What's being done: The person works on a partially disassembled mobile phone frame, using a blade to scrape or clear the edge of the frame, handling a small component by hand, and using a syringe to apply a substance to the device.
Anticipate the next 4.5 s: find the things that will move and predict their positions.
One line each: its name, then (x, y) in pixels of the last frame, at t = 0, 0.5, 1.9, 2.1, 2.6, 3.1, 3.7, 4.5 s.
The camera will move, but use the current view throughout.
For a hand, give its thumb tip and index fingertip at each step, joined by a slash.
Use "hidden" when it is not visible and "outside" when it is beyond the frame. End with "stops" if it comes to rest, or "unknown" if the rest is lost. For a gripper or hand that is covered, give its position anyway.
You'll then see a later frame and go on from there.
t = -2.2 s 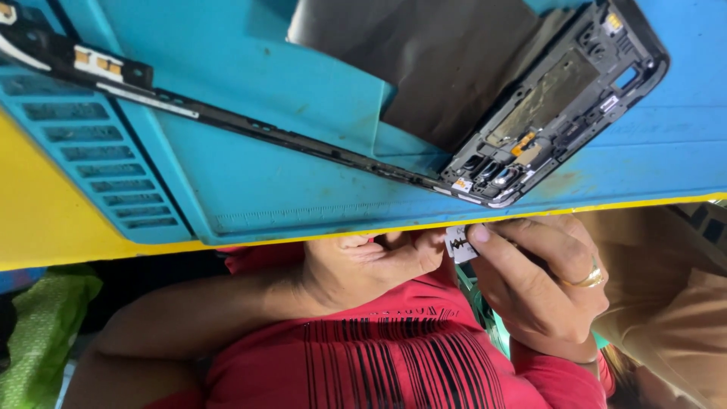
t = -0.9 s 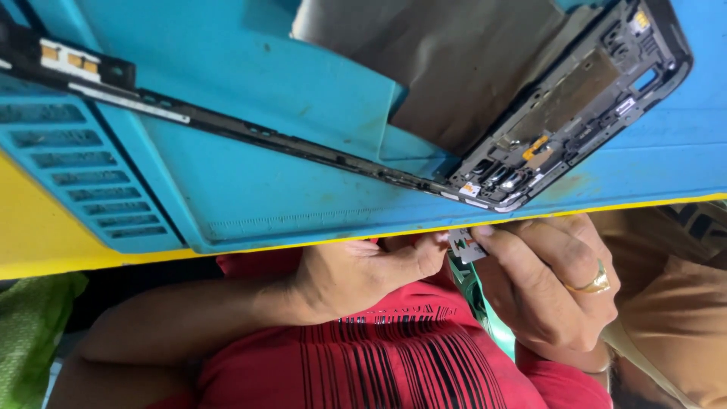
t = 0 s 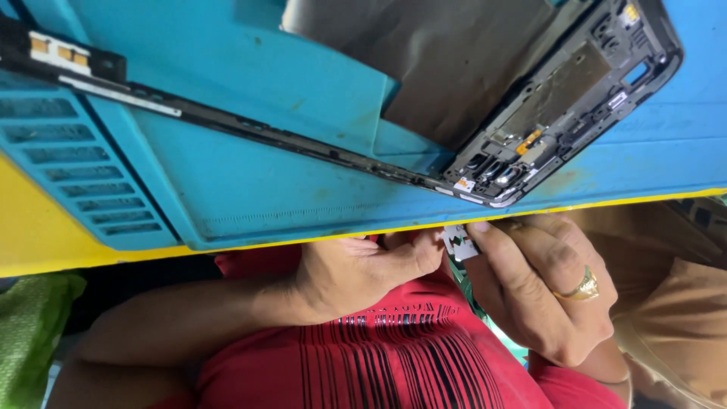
right hand: (471, 235)/(481, 223) (472, 237)/(483, 222) (479, 226)/(487, 218) (481, 232)/(488, 219) (483, 241)/(488, 227) (491, 231)/(485, 224) (501, 228)/(486, 223) (486, 222)/(484, 217)

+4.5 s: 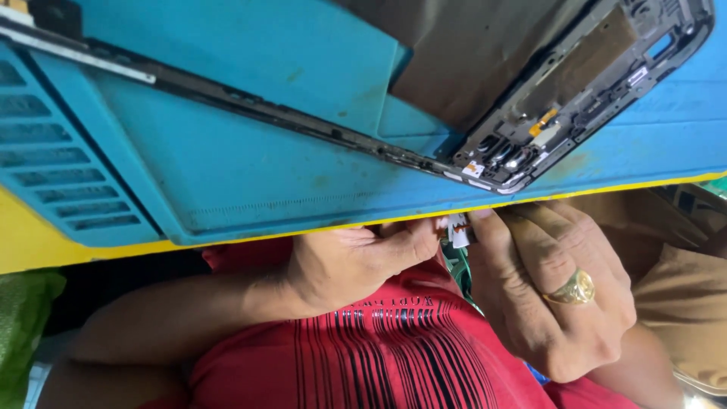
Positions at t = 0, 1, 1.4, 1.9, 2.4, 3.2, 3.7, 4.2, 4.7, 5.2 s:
double-edge razor blade: (458, 229) (458, 231) (458, 231) (511, 229) (469, 242) (463, 255) stops
left hand: (438, 220)/(447, 212) (438, 218)/(449, 210) (439, 220)/(446, 211) (462, 225)/(464, 202) (444, 236)/(452, 217) (444, 241)/(447, 231) stops
right hand: (483, 213)/(481, 207) (486, 225)/(481, 216) (476, 220)/(482, 211) (544, 224)/(532, 212) (495, 229)/(499, 223) (492, 236)/(488, 238) (491, 234)/(490, 234) (489, 236)/(488, 235) (479, 239)/(487, 232) (476, 240)/(485, 232)

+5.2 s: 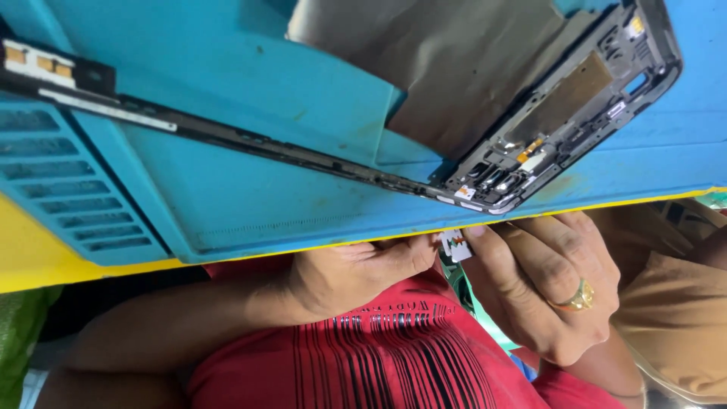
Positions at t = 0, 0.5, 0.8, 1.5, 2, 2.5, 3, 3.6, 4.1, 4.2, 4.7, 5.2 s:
double-edge razor blade: (456, 245) (456, 247) (457, 247) (452, 244) hidden hidden hidden (694, 180) hidden hidden hidden hidden
black phone frame: (366, 51) (366, 51) (366, 51) (366, 51) (366, 51) (366, 51) (366, 51) (366, 51) (366, 51) (366, 51) (451, 156) (483, 171)
tiny dark phone component: hidden hidden hidden hidden (460, 223) (471, 260) (482, 293) (589, 363) (592, 282) (603, 276) hidden hidden
left hand: (436, 234)/(445, 225) (436, 235)/(444, 226) (437, 236)/(444, 225) (435, 235)/(443, 221) (447, 236)/(451, 226) (455, 275)/(465, 263) (468, 311)/(479, 294) (564, 356)/(571, 377) (567, 271)/(533, 294) (570, 264)/(521, 290) outside/(587, 111) (405, 163)/(351, 225)
right hand: (469, 234)/(478, 226) (469, 235)/(479, 227) (466, 236)/(479, 229) (467, 240)/(479, 225) (527, 235)/(536, 231) outside outside (667, 205)/outside (600, 304)/(614, 276) (608, 305)/(624, 273) (540, 192)/(556, 181) (591, 158)/(596, 134)

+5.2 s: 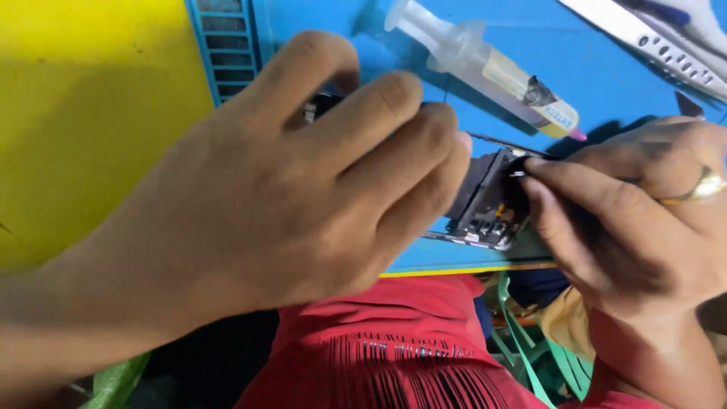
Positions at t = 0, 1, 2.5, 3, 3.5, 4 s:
black phone frame: (460, 195) (485, 186) (458, 159) (457, 168) (460, 183) (465, 188)
left hand: (352, 153)/(322, 194) (410, 222)/(391, 230) (439, 232)/(437, 205) (450, 227)/(451, 192) (449, 231)/(449, 196) (456, 233)/(445, 200)
right hand: (532, 179)/(538, 162) (538, 208)/(525, 189) (474, 217)/(492, 192) (481, 216)/(488, 197) (485, 219)/(479, 208) (492, 236)/(506, 210)

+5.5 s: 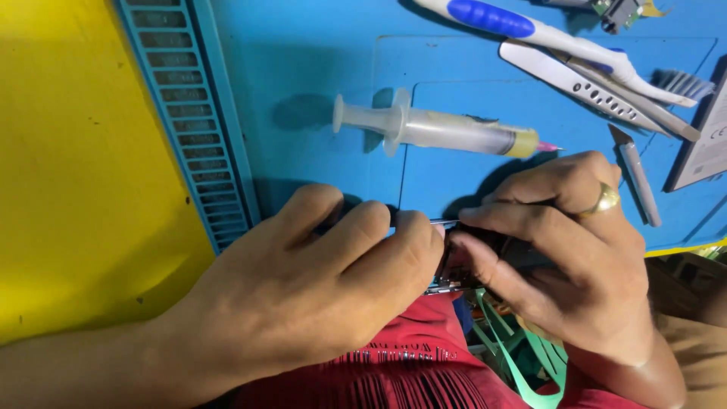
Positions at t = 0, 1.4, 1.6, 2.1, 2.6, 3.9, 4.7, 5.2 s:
black phone frame: (445, 252) (440, 246) (440, 247) (441, 257) (466, 259) (426, 193) stops
left hand: (428, 250)/(410, 237) (433, 230)/(397, 236) (436, 231)/(403, 233) (435, 238)/(405, 239) (460, 282)/(443, 228) (566, 386)/(569, 322) (573, 331)/(544, 343) (553, 322)/(529, 339)
right hand: (458, 245)/(467, 215) (478, 248)/(473, 228) (482, 245)/(464, 222) (464, 244)/(465, 216) (542, 249)/(573, 231) (528, 290)/(537, 281) (532, 299)/(533, 285) (526, 302)/(527, 289)

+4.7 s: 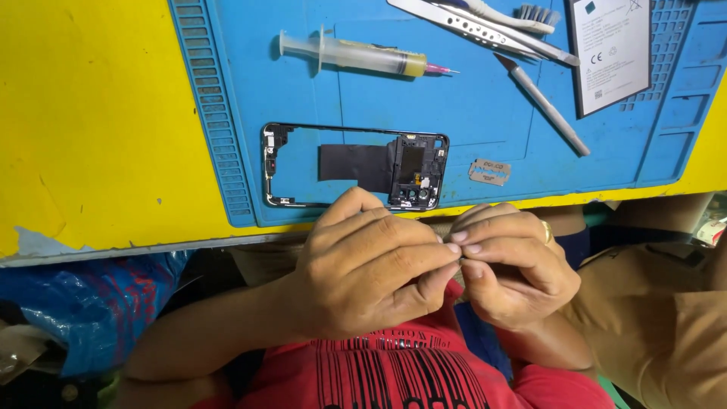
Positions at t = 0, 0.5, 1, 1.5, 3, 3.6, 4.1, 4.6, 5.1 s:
tiny dark phone component: (459, 257) (455, 257) (456, 262) (456, 265) (458, 274) (465, 256) (464, 248) (458, 242) (432, 258)
left hand: (453, 243)/(441, 259) (445, 244)/(435, 261) (447, 249)/(437, 260) (449, 266)/(442, 264) (424, 278)/(449, 269) (430, 274)/(456, 251) (446, 265)/(453, 240) (438, 257)/(445, 234) (422, 262)/(421, 252)
right hand: (463, 257)/(466, 249) (461, 262)/(463, 253) (451, 272)/(462, 261) (450, 275)/(463, 265) (459, 278)/(460, 280) (471, 261)/(459, 264) (472, 255)/(460, 255) (469, 250)/(461, 253) (436, 261)/(439, 270)

